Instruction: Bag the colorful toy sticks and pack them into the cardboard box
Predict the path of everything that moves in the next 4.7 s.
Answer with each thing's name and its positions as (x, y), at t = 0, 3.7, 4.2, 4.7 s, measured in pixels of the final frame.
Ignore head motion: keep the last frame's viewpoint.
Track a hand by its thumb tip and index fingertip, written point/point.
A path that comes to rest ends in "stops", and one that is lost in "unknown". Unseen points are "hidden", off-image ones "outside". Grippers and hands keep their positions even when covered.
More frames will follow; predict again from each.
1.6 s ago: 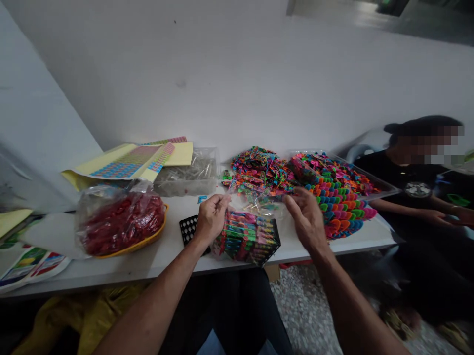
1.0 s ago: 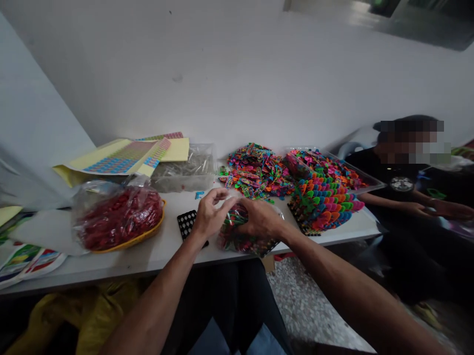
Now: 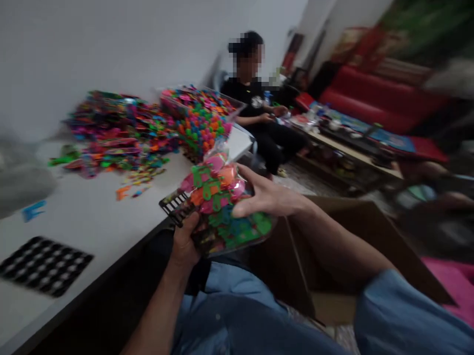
black perforated plastic tray: (46, 265) (46, 265) (42, 263) outside

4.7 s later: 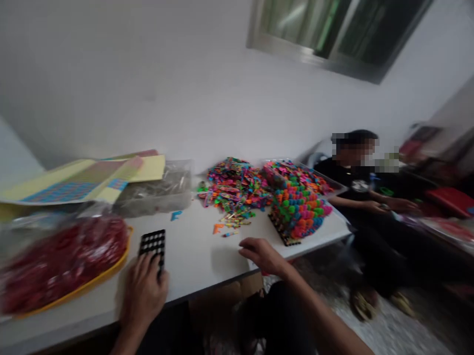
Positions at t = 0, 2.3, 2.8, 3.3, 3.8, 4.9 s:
clear plastic bag: hidden outside outside (200, 292) (226, 295) (248, 321)
left hand: (167, 270)/(167, 257) outside outside (101, 282)/(155, 271) (180, 266)/(180, 266) (253, 297)/(252, 310)

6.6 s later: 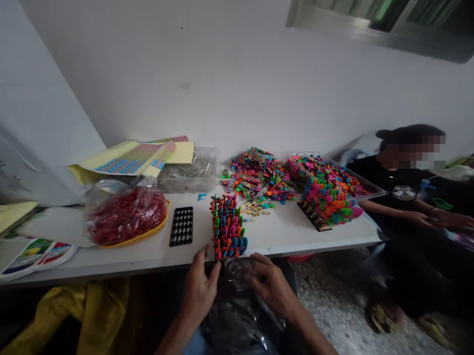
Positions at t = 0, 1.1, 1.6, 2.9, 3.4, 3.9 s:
clear plastic bag: (238, 301) (280, 302) (308, 313) (325, 224) (257, 162) (228, 169)
left hand: (217, 262)/(211, 247) (250, 272)/(248, 274) (301, 281)/(292, 261) (306, 196)/(304, 192) (239, 169)/(239, 161) (214, 184)/(221, 176)

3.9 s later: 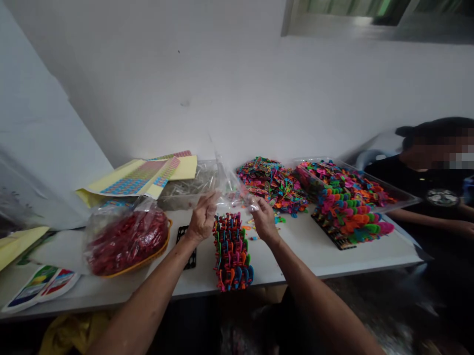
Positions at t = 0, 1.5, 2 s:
clear plastic bag: (230, 187) (226, 212) (226, 212)
left hand: (214, 205)/(222, 195) (215, 235)/(217, 232) (212, 239)/(213, 231)
right hand: (250, 200)/(251, 205) (243, 233)/(240, 235) (253, 228)/(252, 220)

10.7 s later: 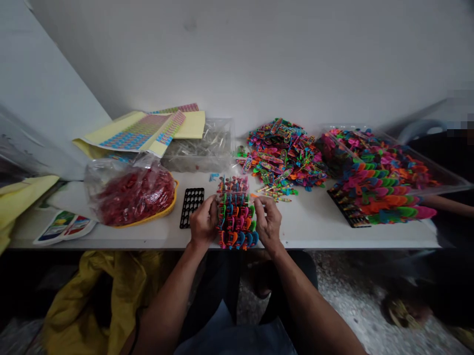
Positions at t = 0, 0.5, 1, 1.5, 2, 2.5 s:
clear plastic bag: (236, 189) (233, 189) (233, 188) (231, 195) (230, 196) (231, 201)
rack of colorful toy sticks: (236, 214) (237, 216) (235, 215) (234, 226) (233, 229) (235, 238)
left hand: (214, 203)/(218, 197) (220, 211)/(218, 201) (216, 205)/(220, 203) (214, 211)/(215, 211) (213, 210)/(215, 208) (211, 229)/(210, 220)
right hand: (258, 202)/(254, 204) (252, 205)/(249, 196) (252, 200)/(247, 197) (251, 214)/(246, 214) (251, 216)/(247, 212) (249, 225)/(249, 213)

